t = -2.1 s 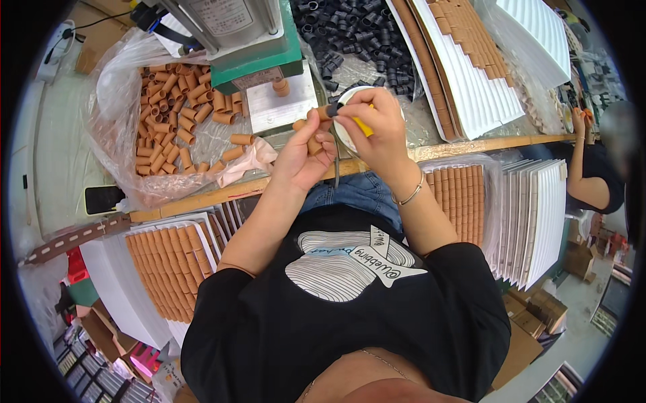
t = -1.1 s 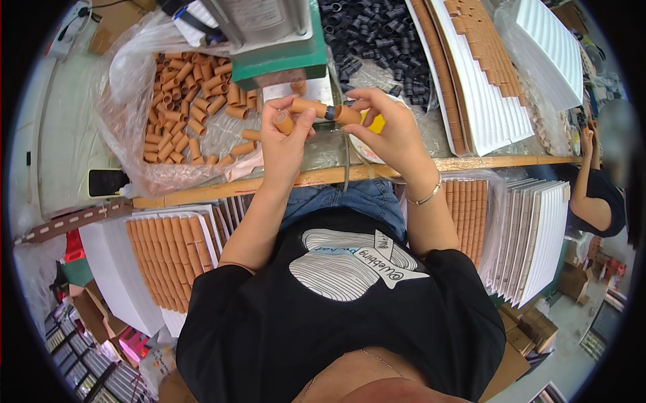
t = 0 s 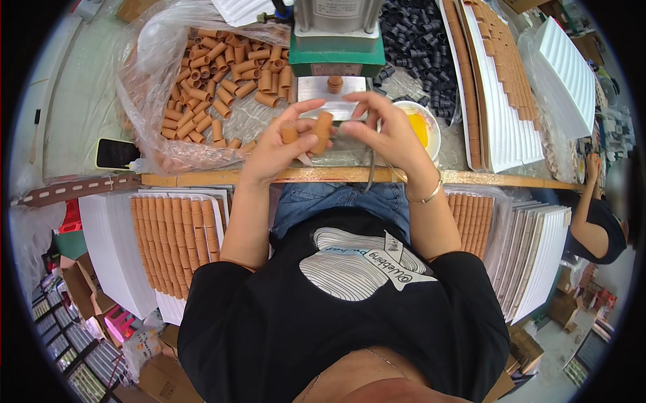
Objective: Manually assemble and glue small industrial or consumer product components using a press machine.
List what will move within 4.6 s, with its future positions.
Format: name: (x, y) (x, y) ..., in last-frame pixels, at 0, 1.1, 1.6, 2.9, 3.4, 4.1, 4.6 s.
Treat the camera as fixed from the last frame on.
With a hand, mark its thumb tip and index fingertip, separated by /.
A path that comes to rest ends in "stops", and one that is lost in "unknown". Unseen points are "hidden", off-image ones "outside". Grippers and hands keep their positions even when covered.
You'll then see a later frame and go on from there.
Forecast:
brown capped tube: (289, 133) (237, 104) (248, 111) (354, 147) (356, 146) (326, 118) (314, 122)
brown tube: (322, 128) hidden (258, 101) (367, 138) (371, 140) (337, 108) (317, 108)
brown tube: hidden hidden (273, 104) (371, 120) (373, 119) (359, 108) (353, 119)
black plastic insert: hidden (380, 91) (406, 98) (391, 118) (397, 122) (379, 115) hidden
short brown cap: hidden hidden hidden hidden hidden (425, 116) (370, 127)
left hand: (319, 139)/(323, 107) (247, 102)/(248, 85) (274, 120)/(271, 100) (367, 117)/(374, 117) (367, 114)/(378, 115) (357, 109)/(349, 97) (348, 122)/(329, 101)
right hand: (346, 123)/(356, 97) (384, 95)/(391, 96) (413, 103)/(416, 101) (397, 131)/(399, 127) (419, 125)/(420, 115) (427, 124)/(440, 103) (361, 135)/(363, 115)

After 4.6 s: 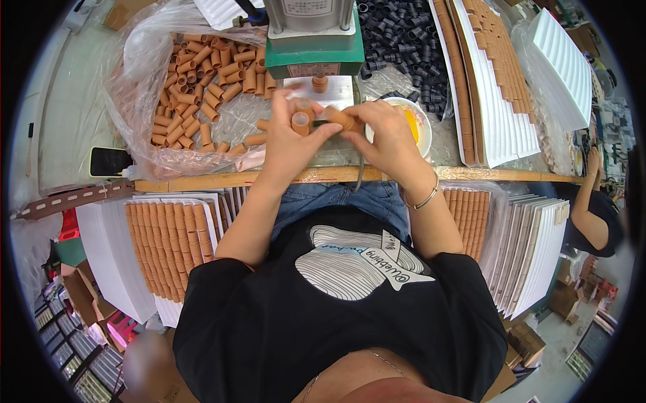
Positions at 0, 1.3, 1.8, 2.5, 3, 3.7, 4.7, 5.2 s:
brown capped tube: (301, 123) (290, 189) (261, 250) (198, 307) (209, 296) hidden hidden hidden
brown tube: (303, 109) (283, 174) (267, 248) (220, 283) (199, 297) hidden hidden hidden
brown tube: (339, 119) (306, 184) (280, 262) (187, 300) (191, 299) hidden hidden hidden
brown tube: hidden hidden hidden hidden hidden hidden (218, 106) (299, 127)
black plastic insert: hidden hidden hidden hidden hidden (418, 94) (404, 119) (391, 119)
left hand: (334, 122)/(314, 101) (298, 191)/(279, 176) (277, 274)/(271, 246) (197, 303)/(185, 301) (196, 310)/(180, 303) (216, 131)/(212, 116) (227, 110)/(220, 105) (302, 137)/(301, 116)
right hand: (348, 134)/(349, 114) (302, 171)/(302, 161) (283, 270)/(276, 255) (267, 259)/(262, 247) (276, 246)/(273, 240) (422, 87)/(423, 85) (411, 125)/(414, 123) (398, 126)/(403, 124)

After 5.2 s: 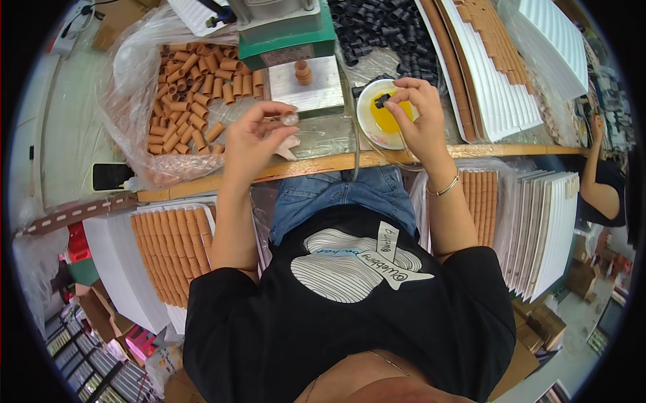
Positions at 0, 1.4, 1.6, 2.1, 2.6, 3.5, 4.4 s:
brown tube: (288, 119) (351, 117) (344, 107) (338, 98) (320, 110) (320, 143) (213, 125)
black plastic insert: (382, 101) (367, 113) (355, 104) (354, 93) hidden hidden hidden
short brown cap: hidden hidden hidden (440, 67) (343, 111) hidden hidden
left hand: (292, 128)/(289, 108) (338, 116)/(347, 113) (329, 110)/(343, 106) (324, 100)/(324, 100) (321, 113)/(302, 92) (321, 156)/(312, 120) (224, 131)/(215, 120)
right hand: (390, 107)/(394, 105) (381, 117)/(383, 110) (466, 51)/(468, 51) (448, 79)/(460, 67) (342, 123)/(335, 99) (328, 142)/(325, 129) (382, 59)/(382, 44)

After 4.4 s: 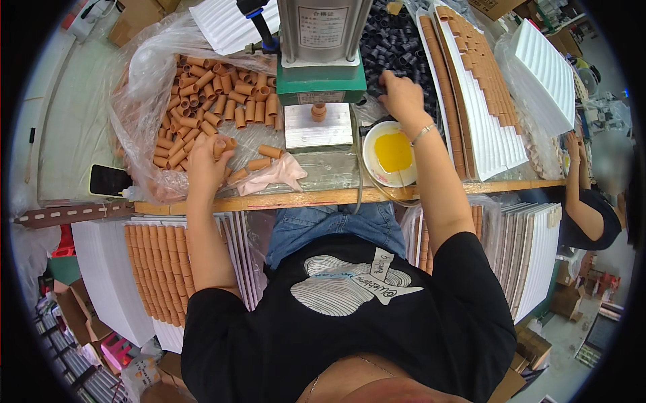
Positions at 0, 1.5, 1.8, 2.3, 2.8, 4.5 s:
brown tube: (219, 147) (284, 157) (314, 157) (335, 150) (317, 150) (315, 170)
brown tube: (229, 144) (313, 157) (339, 148) (358, 141) (338, 143) (333, 170)
black plastic insert: hidden (398, 113) (381, 144) (377, 136) (351, 139) hidden
left hand: (229, 155)/(222, 143) (305, 154)/(312, 142) (318, 146)/(335, 144) (346, 142)/(357, 141) (329, 143)/(335, 140) (337, 182)/(332, 154)
right hand: (384, 98)/(385, 84) (399, 118)/(401, 112) (387, 151)/(387, 147) (380, 149)/(384, 141) (461, 64)/(471, 69) (334, 168)/(338, 159)

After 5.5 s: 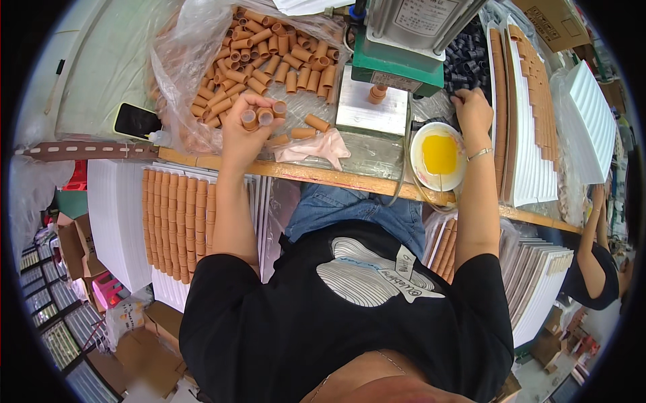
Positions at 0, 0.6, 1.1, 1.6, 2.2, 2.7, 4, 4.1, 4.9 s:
brown tube: (248, 119) (363, 156) (378, 160) (375, 160) (357, 130) (338, 113) (272, 275) (265, 282) (245, 296)
brown tube: (264, 117) (368, 129) (375, 134) (373, 133) (367, 118) (351, 108) (277, 264) (271, 273) (226, 308)
brown tube: (280, 109) (388, 134) (395, 129) (395, 132) (391, 115) (406, 118) (274, 240) (272, 255) (222, 297)
black plastic insert: (452, 96) (431, 146) (413, 146) (397, 147) (401, 134) hidden hidden hidden hidden
short brown cap: hidden hidden hidden hidden (483, 142) (397, 123) hidden hidden hidden
left hand: (281, 119)/(267, 107) (375, 134)/(385, 129) (389, 133)/(397, 132) (386, 135)/(395, 127) (391, 125)/(374, 109) (370, 116)/(358, 99) (284, 274)/(272, 250) (271, 279)/(264, 262) (234, 298)/(216, 299)
right hand: (456, 98)/(459, 95) (434, 152)/(438, 148) (416, 164)/(421, 155) (504, 136)/(509, 136) (487, 153)/(499, 143) (394, 129)/(400, 118) (274, 226)/(298, 226) (272, 245)/(296, 241) (283, 269)/(292, 258)

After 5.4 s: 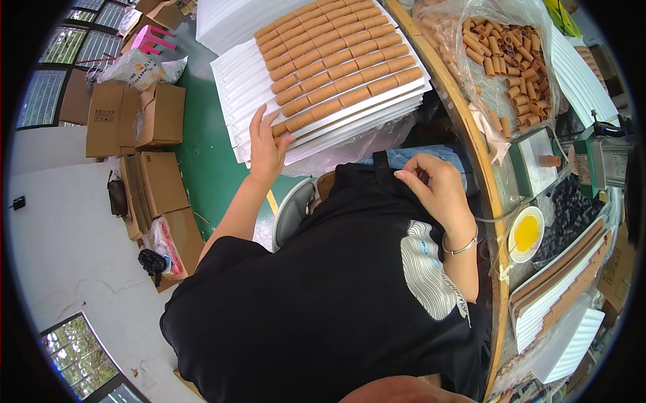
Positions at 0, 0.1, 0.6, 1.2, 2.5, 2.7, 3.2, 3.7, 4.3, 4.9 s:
brown tube: (285, 145) (281, 145) (266, 123) hidden hidden hidden hidden hidden hidden hidden
brown tube: hidden hidden hidden hidden (525, 118) (534, 184) (532, 198) (537, 202) (540, 181) (541, 198)
black plastic insert: hidden hidden hidden hidden (535, 229) (540, 226) (547, 219) (533, 211) (540, 197) hidden
short brown cap: hidden hidden hidden hidden hidden hidden hidden (540, 322) (538, 209) (534, 192)
left hand: (293, 139)/(274, 116) (294, 146)/(276, 122) (277, 127)/(267, 113) (274, 78)/(269, 62) (526, 116)/(527, 119) (534, 171)/(535, 179) (531, 189)/(535, 198) (537, 195)/(539, 200) (540, 182)/(543, 169) (537, 169)/(545, 152)

